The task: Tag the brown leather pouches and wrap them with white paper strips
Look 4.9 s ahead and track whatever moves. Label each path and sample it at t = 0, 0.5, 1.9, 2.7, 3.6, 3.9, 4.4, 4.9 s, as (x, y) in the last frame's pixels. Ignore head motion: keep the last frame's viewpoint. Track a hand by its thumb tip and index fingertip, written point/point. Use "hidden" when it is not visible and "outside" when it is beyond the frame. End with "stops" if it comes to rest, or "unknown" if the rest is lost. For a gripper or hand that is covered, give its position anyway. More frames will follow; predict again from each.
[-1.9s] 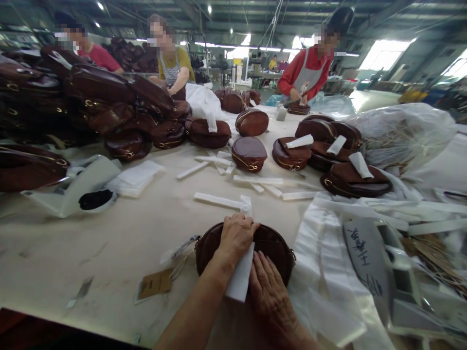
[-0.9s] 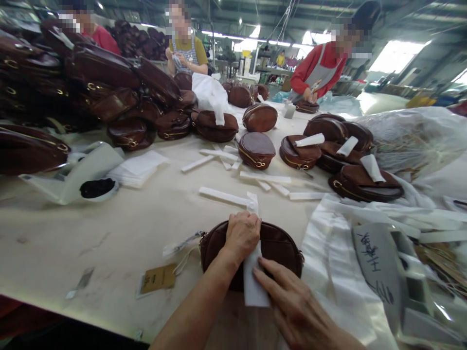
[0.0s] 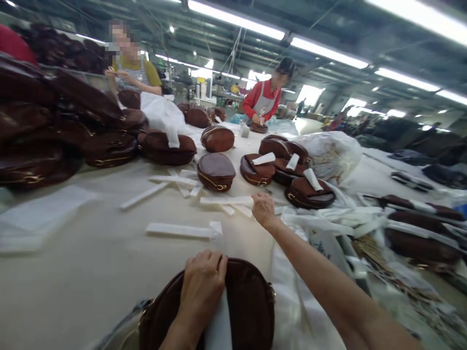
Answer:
brown leather pouch with hang tag: (212, 311) (218, 292) (214, 291) (215, 311) (219, 304) (218, 310) stops
long translucent white paper strip: (216, 236) (216, 236) (216, 236) (216, 236) (216, 236) (216, 236) (215, 231) (213, 264)
folded white paper sleeve: (218, 326) (218, 300) (216, 308) (217, 349) (221, 331) (223, 339) stops
left hand: (221, 261)/(226, 265) (216, 266)/(224, 263) (229, 253)/(222, 260) (222, 256)/(222, 260) (207, 347)/(228, 311) (204, 347)/(230, 314) (204, 345)/(231, 315) outside/(227, 324)
right hand: (255, 203)/(252, 200) (305, 222)/(306, 216) outside outside/(216, 341) outside/(221, 329) (245, 287)/(231, 274) (210, 242)/(220, 243) (213, 270)/(213, 276)

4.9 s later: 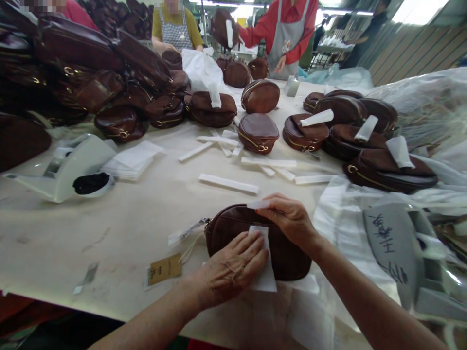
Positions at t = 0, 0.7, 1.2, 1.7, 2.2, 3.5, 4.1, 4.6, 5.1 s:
long translucent white paper strip: (258, 206) (257, 221) (256, 219) (257, 219) (256, 221) (256, 224) (256, 219) (260, 225) (262, 225)
left hand: (248, 263)/(266, 252) (250, 267)/(262, 256) (245, 264)/(267, 257) (254, 280)/(261, 279) (266, 288)/(260, 278) (262, 283)/(267, 274) (263, 285)/(264, 259) (263, 285)/(259, 257) (254, 283)/(270, 264)
right hand: (258, 209)/(258, 215) (270, 259)/(260, 265) (272, 268)/(260, 269) (281, 295)/(264, 279) (282, 290)/(262, 281) (264, 293)/(264, 294) (271, 273)/(260, 256) (281, 264)/(269, 261) (283, 264)/(275, 265)

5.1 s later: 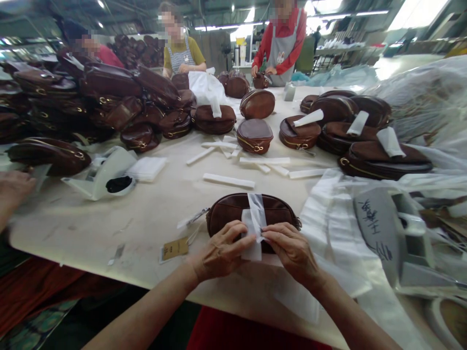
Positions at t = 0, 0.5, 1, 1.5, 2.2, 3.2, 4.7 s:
folded white paper sleeve: (250, 236) (250, 237) (245, 229) (243, 230) (245, 223) stops
left hand: (245, 254)/(256, 236) (239, 247)/(257, 237) (234, 237)/(254, 232) (241, 247)/(252, 233) (243, 246)/(256, 242) (248, 249)/(257, 241) (247, 244)/(257, 239)
right hand: (268, 237)/(261, 237) (269, 239)/(262, 241) (269, 239)/(262, 240) (265, 243)/(256, 244) (266, 250)/(255, 249) (264, 257)/(266, 270) (265, 261)/(258, 264)

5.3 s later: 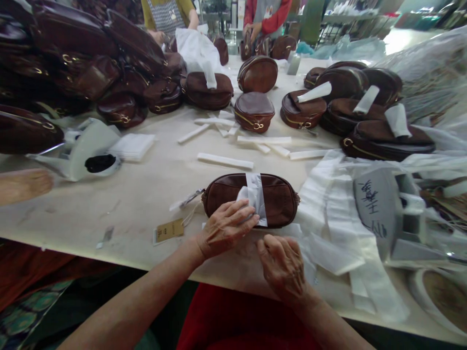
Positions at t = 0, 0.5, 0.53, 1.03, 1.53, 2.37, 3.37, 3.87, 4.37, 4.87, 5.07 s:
left hand: (247, 225)/(257, 220) (250, 227)/(255, 222) (250, 229)/(255, 224) (248, 231)/(256, 224) (249, 225)/(255, 221) (248, 235)/(255, 215) (248, 222)/(253, 218) (252, 221)/(252, 220) (252, 221)/(251, 221) (243, 219)/(251, 217) (244, 226)/(253, 223)
right hand: (264, 247)/(255, 244) (265, 239)/(252, 234) (266, 238)/(253, 234) (266, 233)/(252, 228) (263, 225)/(255, 225) (266, 224)/(256, 225) (266, 229)/(257, 226) (269, 234)/(255, 230) (261, 221)/(253, 221) (261, 216)/(255, 224) (260, 216)/(256, 224)

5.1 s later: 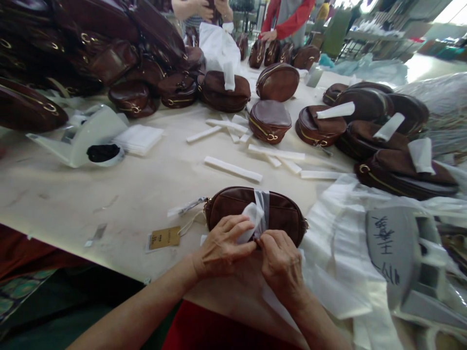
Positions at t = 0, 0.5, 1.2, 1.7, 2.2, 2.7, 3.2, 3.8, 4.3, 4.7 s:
long translucent white paper strip: (262, 210) (263, 212) (263, 212) (264, 210) (264, 211) (263, 218) (265, 218) (266, 220) (262, 214) (260, 204)
right hand: (265, 240)/(259, 248) (265, 240)/(260, 248) (265, 241)/(260, 249) (267, 242)/(260, 248) (267, 238)/(261, 245) outside outside/(466, 307) outside (277, 250)/(276, 261) (263, 233)/(265, 230)

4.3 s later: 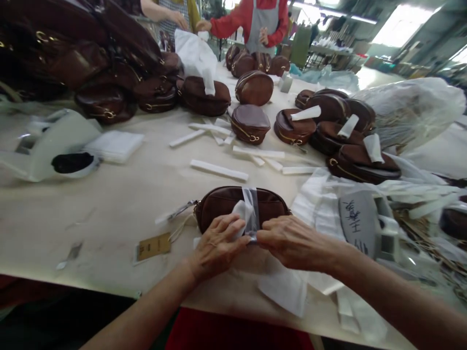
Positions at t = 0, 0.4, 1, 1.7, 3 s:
folded white paper sleeve: (241, 217) (239, 214) (240, 216) (238, 229) (237, 228)
left hand: (243, 243)/(251, 240) (242, 242)/(250, 239) (241, 241)/(246, 241) (239, 254)/(246, 232) (233, 232)/(222, 223)
right hand: (267, 242)/(268, 252) (254, 229)/(255, 226) (263, 259)/(245, 245) (283, 264)/(269, 248) (259, 251)/(254, 246)

